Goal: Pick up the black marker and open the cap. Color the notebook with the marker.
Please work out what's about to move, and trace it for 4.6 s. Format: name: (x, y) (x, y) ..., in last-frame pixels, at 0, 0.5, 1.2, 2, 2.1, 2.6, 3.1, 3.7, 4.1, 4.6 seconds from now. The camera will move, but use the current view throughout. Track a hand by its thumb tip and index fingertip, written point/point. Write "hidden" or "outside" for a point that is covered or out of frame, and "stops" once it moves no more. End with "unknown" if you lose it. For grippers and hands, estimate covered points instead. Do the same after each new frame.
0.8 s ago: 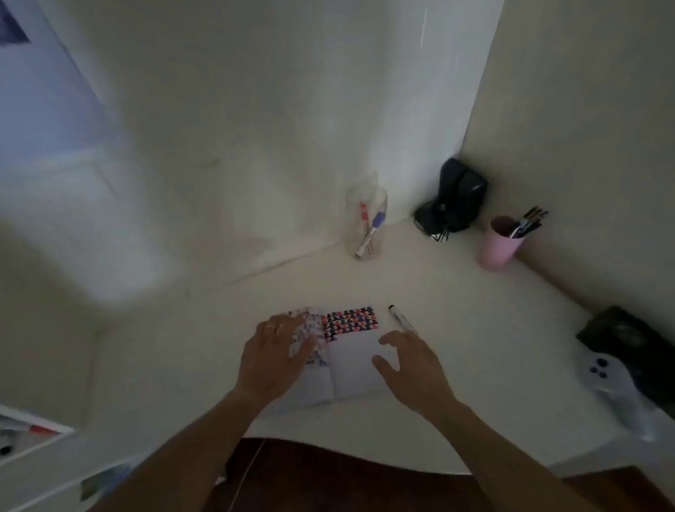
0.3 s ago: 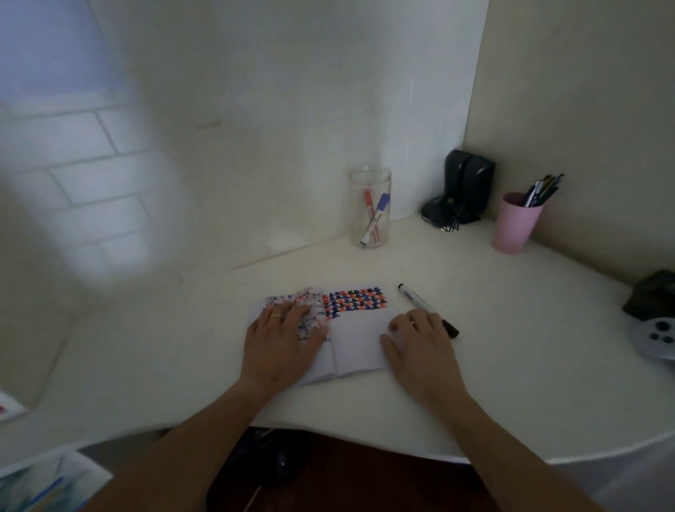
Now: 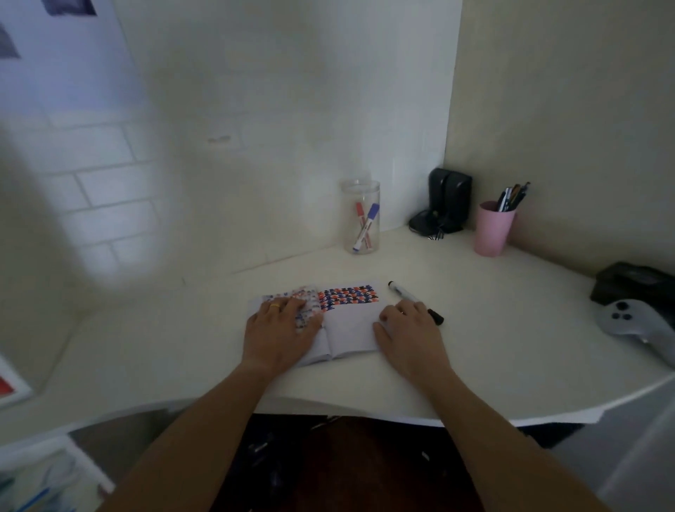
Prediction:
black whiteboard marker: (411, 299) (411, 299) (397, 289) (363, 269) (363, 269) (363, 264) (396, 253) (378, 287) stops
black marker cap: (436, 317) (436, 317) (382, 300) (327, 282) (327, 279) (326, 274) (321, 283) (319, 293) stops
left hand: (319, 316)/(302, 308) (319, 316)/(302, 307) (316, 288)/(332, 297) (333, 282)/(328, 281) (332, 279)/(327, 277) (336, 270)/(333, 283) (327, 281)/(329, 286) (328, 292)/(336, 290) stops
right hand: (380, 321)/(388, 323) (376, 321)/(382, 322) (405, 307)/(388, 276) (343, 266)/(345, 272) (346, 264)/(345, 271) (345, 259)/(341, 273) (372, 251)/(365, 251) (347, 292)/(348, 293) stops

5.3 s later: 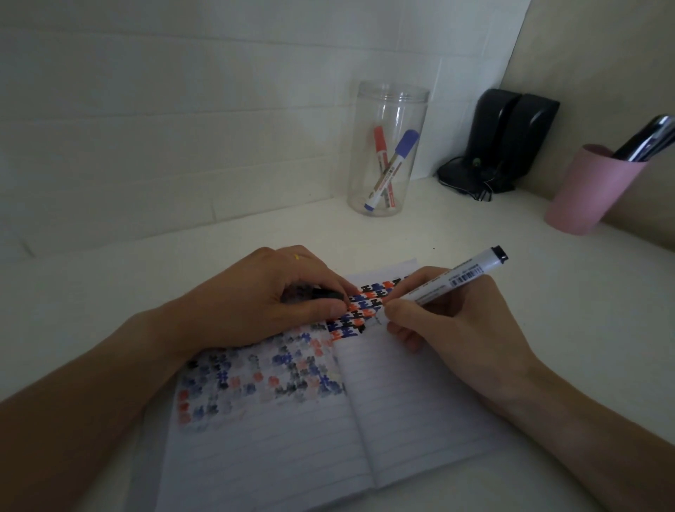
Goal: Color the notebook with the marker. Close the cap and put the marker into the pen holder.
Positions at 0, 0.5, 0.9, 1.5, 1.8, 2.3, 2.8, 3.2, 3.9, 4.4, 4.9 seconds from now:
black whiteboard marker: (433, 289) (428, 294) (436, 288) (449, 257) (445, 261) (431, 261) (414, 268) (411, 271) (422, 275) (389, 291) (419, 91)
black marker cap: (323, 295) (322, 295) (324, 294) (326, 287) (315, 254) (322, 264) (337, 271) (338, 269) (335, 272) (334, 275) (418, 29)
left hand: (343, 306)/(357, 296) (344, 306)/(356, 296) (344, 306)/(357, 295) (347, 291)/(351, 283) (333, 265)/(339, 234) (341, 272)/(347, 244) (358, 285)/(355, 242) (357, 279)/(342, 263) (352, 265)/(341, 271) (338, 288)/(342, 265) (305, 235)/(299, 211)
right hand: (388, 307)/(389, 307) (381, 311)/(384, 310) (389, 312)/(390, 312) (416, 266)/(408, 258) (431, 259)/(418, 257) (436, 258)/(406, 251) (424, 264)/(403, 255) (427, 268)/(399, 261) (423, 283)/(402, 261) (383, 306)/(386, 283) (424, 62)/outside

